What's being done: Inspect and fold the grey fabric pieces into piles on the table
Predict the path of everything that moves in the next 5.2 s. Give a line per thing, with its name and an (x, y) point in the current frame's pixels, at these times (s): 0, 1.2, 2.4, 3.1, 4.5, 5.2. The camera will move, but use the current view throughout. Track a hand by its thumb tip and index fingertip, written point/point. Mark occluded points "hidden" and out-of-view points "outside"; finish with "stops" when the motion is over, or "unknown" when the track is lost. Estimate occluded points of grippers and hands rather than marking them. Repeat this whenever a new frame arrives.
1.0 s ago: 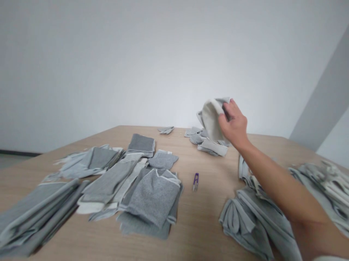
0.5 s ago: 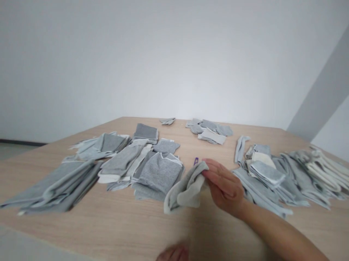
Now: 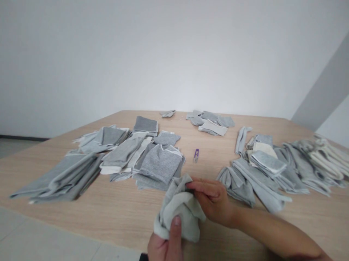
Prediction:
grey fabric piece with curled cream edges: (179, 209) (169, 214) (165, 202) (170, 202) (171, 210) (167, 217)
left hand: (177, 217)/(177, 212) (141, 213)/(134, 201) (161, 207)/(142, 190) (149, 202)/(143, 191) unknown
right hand: (195, 190)/(184, 189) (207, 176)/(208, 182) unknown

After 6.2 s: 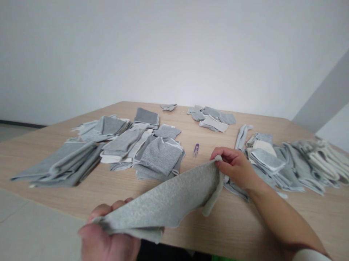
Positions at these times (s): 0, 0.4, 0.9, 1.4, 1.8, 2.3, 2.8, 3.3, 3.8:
grey fabric piece with curled cream edges: (168, 203) (169, 201) (174, 197) (178, 194) (182, 191) (182, 192) (181, 190) (179, 193) (180, 209)
left hand: (85, 228)/(112, 219) (93, 217)/(114, 216) (127, 198)/(123, 207) (134, 194)/(128, 200) (148, 200)/(142, 195) (149, 194)/(144, 190) (152, 197)/(146, 191) (140, 206)/(131, 205) (131, 216)/(116, 223)
right hand: (212, 163)/(211, 163) (213, 162)/(214, 160) (214, 158)/(215, 157) (216, 150)/(208, 149) (220, 145)/(214, 143) (218, 148)/(212, 145) (218, 146)/(212, 142) (231, 171)/(221, 166) (234, 169)/(229, 161)

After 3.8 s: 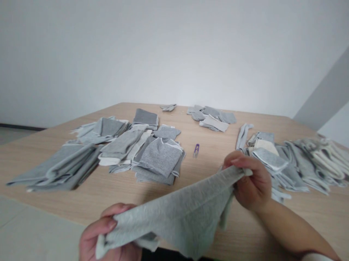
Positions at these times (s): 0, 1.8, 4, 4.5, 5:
grey fabric piece with curled cream edges: (180, 214) (182, 212) (193, 210) (195, 214) (187, 215)
right hand: (236, 171)/(232, 163) (209, 159)/(206, 172) (217, 174)/(211, 174) (211, 196)/(205, 193) (186, 202)/(185, 188)

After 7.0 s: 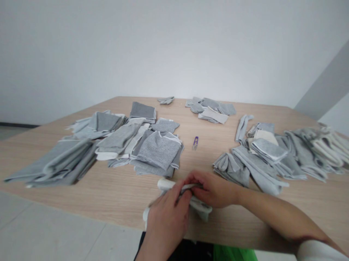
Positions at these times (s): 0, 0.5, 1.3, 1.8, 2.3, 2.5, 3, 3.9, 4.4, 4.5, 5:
grey fabric piece with curled cream edges: (191, 201) (183, 188) (188, 187) (187, 194) (182, 195) (181, 194) (189, 188) (203, 206) (204, 215) (201, 217) (196, 210)
left hand: (181, 202)/(190, 194) (173, 194)/(178, 186) (171, 193)/(176, 183) (179, 200)/(186, 192) (174, 197)/(179, 190) (175, 196)/(179, 191) (171, 205)/(174, 206) (186, 217)/(176, 215) (198, 225)/(189, 234) (197, 227)/(186, 234) (184, 218)/(174, 228)
right hand: (194, 193)/(182, 186) (202, 183)/(201, 182) (197, 174)/(198, 172) (188, 189)/(193, 189) (194, 219)/(190, 200) (187, 218)/(188, 201) (206, 186)/(209, 188) (231, 195)/(232, 196) (217, 195)/(223, 196) (215, 197)/(222, 197) (208, 194)/(216, 193)

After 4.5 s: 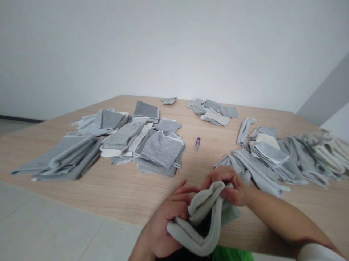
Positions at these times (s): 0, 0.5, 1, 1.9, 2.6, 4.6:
grey fabric piece with curled cream edges: (204, 215) (199, 209) (190, 188) (191, 189) (182, 185) (187, 207)
left hand: (199, 225)/(189, 232) (187, 216)/(177, 225) (172, 196)/(167, 203) (165, 188)/(159, 191) (164, 184)/(159, 186) (181, 221)/(181, 192)
right hand: (219, 196)/(225, 197) (211, 193)/(219, 193) (210, 170)/(212, 176) (219, 193)/(222, 189) (200, 163)/(203, 167) (197, 199)/(190, 193)

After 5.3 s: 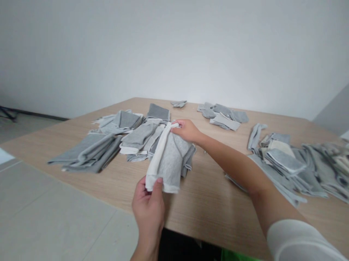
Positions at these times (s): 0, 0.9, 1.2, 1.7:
grey fabric piece with curled cream edges: (168, 158) (170, 151) stops
left hand: (161, 178)/(155, 176) (160, 163)/(156, 158) (161, 161)/(156, 156) (159, 159)/(156, 157)
right hand: (171, 130)/(170, 130) (179, 132)/(174, 132) (179, 129)/(175, 127) (175, 128)/(176, 126)

